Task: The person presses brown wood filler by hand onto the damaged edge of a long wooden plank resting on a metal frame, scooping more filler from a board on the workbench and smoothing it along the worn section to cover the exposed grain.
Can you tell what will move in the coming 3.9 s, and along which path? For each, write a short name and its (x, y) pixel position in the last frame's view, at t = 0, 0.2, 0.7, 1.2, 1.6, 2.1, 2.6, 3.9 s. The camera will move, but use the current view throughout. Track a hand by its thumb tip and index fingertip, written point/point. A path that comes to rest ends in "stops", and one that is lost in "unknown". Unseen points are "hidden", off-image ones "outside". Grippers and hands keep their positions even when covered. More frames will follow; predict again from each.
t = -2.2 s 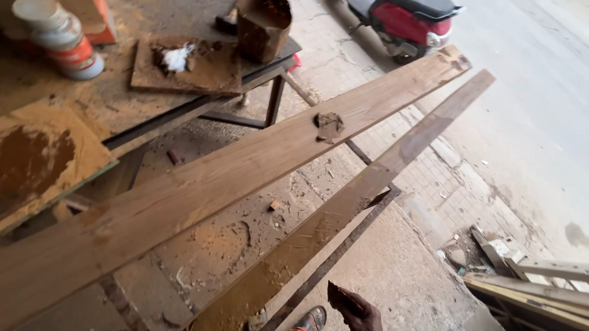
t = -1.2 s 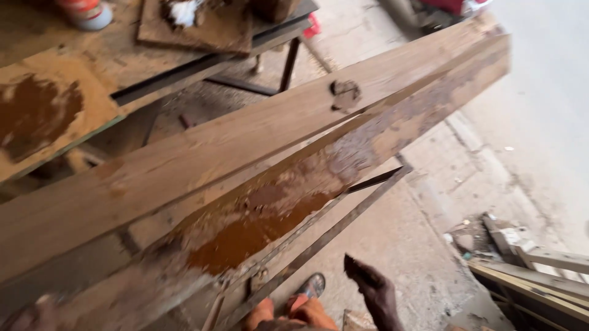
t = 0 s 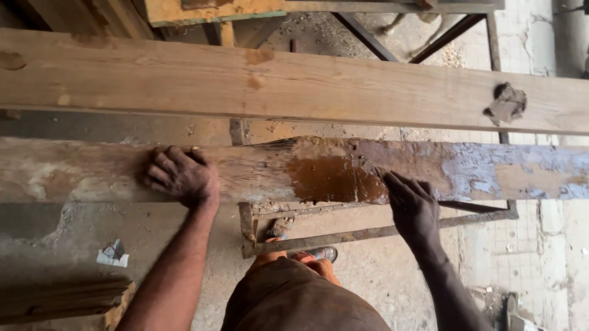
worn wooden plank with brown filler patches: (322, 172) (316, 171) (309, 174) (299, 173) (302, 172) (301, 168) (303, 170) (308, 169)
small flat putty scraper: (385, 177) (351, 155) (351, 150) (292, 153) (294, 163) (361, 146) (320, 161) (376, 163)
right hand: (389, 189)/(386, 174) (350, 163)/(342, 155) (363, 149)/(354, 150) (305, 156)/(291, 148) (307, 170)/(295, 165) (358, 151)/(350, 157) (325, 164)/(319, 159) (379, 162)/(376, 159)

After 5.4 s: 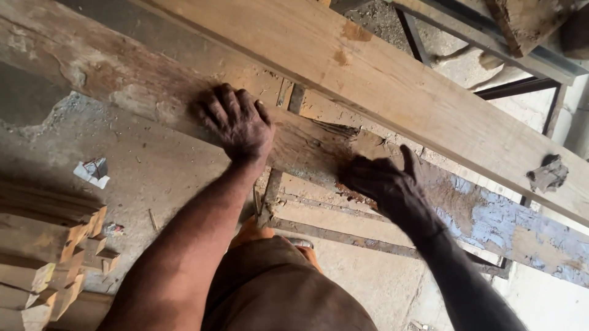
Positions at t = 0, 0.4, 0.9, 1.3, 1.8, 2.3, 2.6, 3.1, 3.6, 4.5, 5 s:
worn wooden plank with brown filler patches: (357, 165) (361, 165) (369, 160) (368, 165) (360, 160) (359, 166) (359, 162) (357, 164) (355, 165) (360, 169) (358, 172)
small flat putty scraper: (348, 173) (434, 201) (406, 188) (445, 179) (348, 166) (355, 203) (418, 196) (385, 212) (458, 226) (447, 200) (429, 181)
right hand: (366, 188)/(341, 178) (445, 218)/(434, 204) (415, 189)/(408, 183) (456, 169)/(451, 171) (358, 182)/(343, 167) (358, 215)/(353, 201) (413, 212)/(414, 195) (395, 216)/(386, 206) (466, 223)/(459, 230) (454, 207)/(443, 194) (429, 182)/(413, 181)

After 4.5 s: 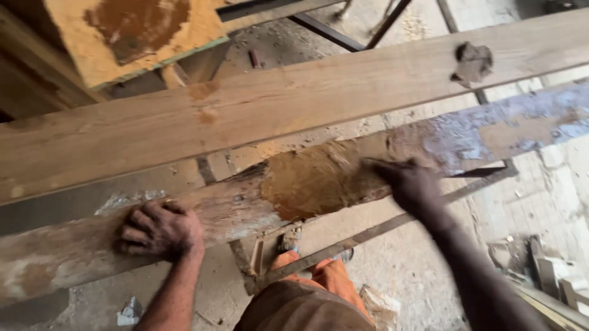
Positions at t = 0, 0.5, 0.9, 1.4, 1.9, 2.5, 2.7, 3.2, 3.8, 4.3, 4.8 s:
worn wooden plank with brown filler patches: (294, 184) (294, 188) (288, 188) (293, 193) (295, 185) (294, 169) (293, 163) (301, 164) (297, 169) (297, 175) (298, 176)
small flat putty scraper: (370, 165) (346, 160) (344, 161) (352, 199) (390, 213) (348, 219) (331, 224) (364, 218) (349, 207) (352, 229) (268, 244)
left hand: (164, 200)/(145, 200) (168, 207)/(149, 210) (166, 212)/(150, 217) (167, 212)/(146, 215) (169, 205)/(155, 210) (171, 190)/(151, 193) (175, 187)/(153, 191) (177, 190)/(152, 190) (170, 188)/(151, 192) (171, 188)/(155, 192) (168, 185)/(149, 187)
right hand: (379, 168)/(365, 163) (344, 162)/(335, 168) (345, 175)/(335, 169) (367, 201)/(356, 198) (389, 226)/(397, 214) (345, 231)/(353, 216) (325, 237)/(337, 218) (360, 225)/(372, 212) (349, 213)/(356, 201) (335, 241)/(351, 224) (262, 251)/(279, 233)

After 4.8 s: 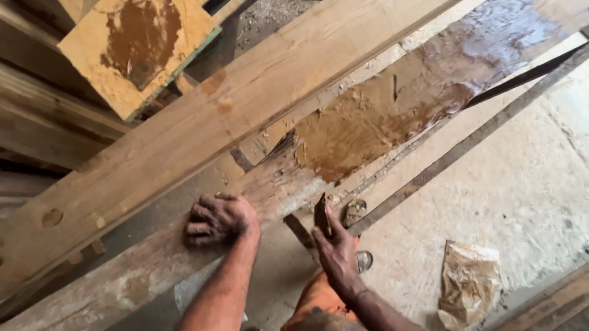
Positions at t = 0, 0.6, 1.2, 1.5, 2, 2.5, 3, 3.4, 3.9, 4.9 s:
worn wooden plank with brown filler patches: (327, 140) (334, 135) (326, 132) (327, 129) (326, 137) (328, 145) (328, 145) (326, 142) (332, 146) (344, 151)
small flat putty scraper: (321, 211) (369, 191) (387, 167) (374, 170) (379, 161) (368, 152) (386, 136) (349, 202) (365, 195) (483, 92)
left hand: (216, 190)/(203, 197) (225, 188)/(213, 195) (222, 189)/(212, 197) (221, 187)/(211, 195) (223, 196)/(211, 203) (224, 203)/(215, 210) (226, 202)/(217, 210) (224, 204)/(217, 210) (224, 205)/(214, 209) (240, 203)/(232, 210)
right hand: (317, 219)/(328, 199) (361, 210)/(365, 179) (376, 182)/(385, 164) (364, 187)/(378, 162) (399, 173)/(377, 165) (395, 137)/(367, 163) (403, 144)/(388, 134) (356, 210)/(340, 202) (367, 208)/(350, 197) (486, 114)/(472, 94)

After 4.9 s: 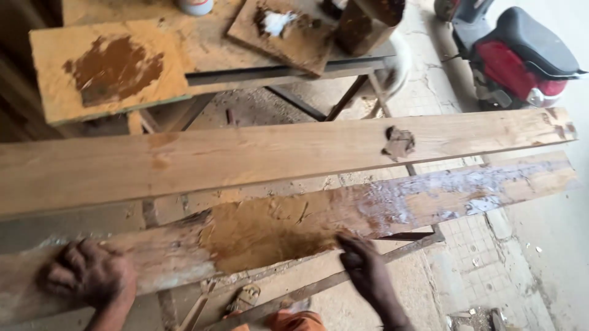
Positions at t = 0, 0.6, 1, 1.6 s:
worn wooden plank with brown filler patches: (239, 236) hidden hidden (210, 236)
small flat putty scraper: (344, 238) (386, 142) (388, 136) (385, 207)
right hand: (341, 256)/(337, 236) (394, 147)/(382, 146) (400, 136)/(389, 138) (398, 225)/(389, 211)

